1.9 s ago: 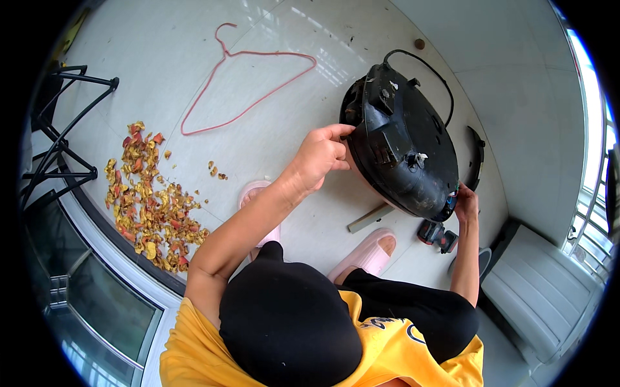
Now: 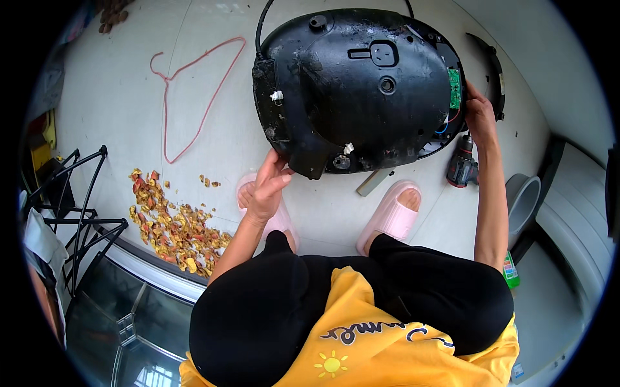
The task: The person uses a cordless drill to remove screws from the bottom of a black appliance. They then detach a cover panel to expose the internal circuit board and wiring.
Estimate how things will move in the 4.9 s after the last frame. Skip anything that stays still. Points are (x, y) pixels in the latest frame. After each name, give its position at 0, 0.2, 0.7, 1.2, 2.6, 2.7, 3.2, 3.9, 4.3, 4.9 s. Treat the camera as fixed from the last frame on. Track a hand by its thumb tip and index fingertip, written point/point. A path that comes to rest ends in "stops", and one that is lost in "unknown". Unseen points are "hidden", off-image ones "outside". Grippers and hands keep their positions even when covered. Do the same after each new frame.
grey and red cordless drill: (462, 168) (462, 168) (462, 168) (462, 168) (429, 209) (428, 211) (419, 216) (392, 211) (370, 213) (367, 211)
left hand: (286, 178)/(292, 141) (281, 173)/(290, 135) (276, 175)/(284, 138) (269, 176)/(278, 140) (277, 151)/(294, 140) (276, 151)/(292, 140) (271, 149)/(289, 142) (284, 152)/(298, 147) (287, 153)/(299, 144) (286, 140)/(296, 131)
right hand: (467, 104)/(458, 78) (475, 100)/(471, 78) (492, 180)/(498, 171) (464, 186)/(472, 183) (418, 265)/(418, 230) (416, 268)/(418, 230) (405, 265)/(407, 243) (365, 248)/(373, 239) (364, 254)/(375, 230) (405, 204)/(391, 184)

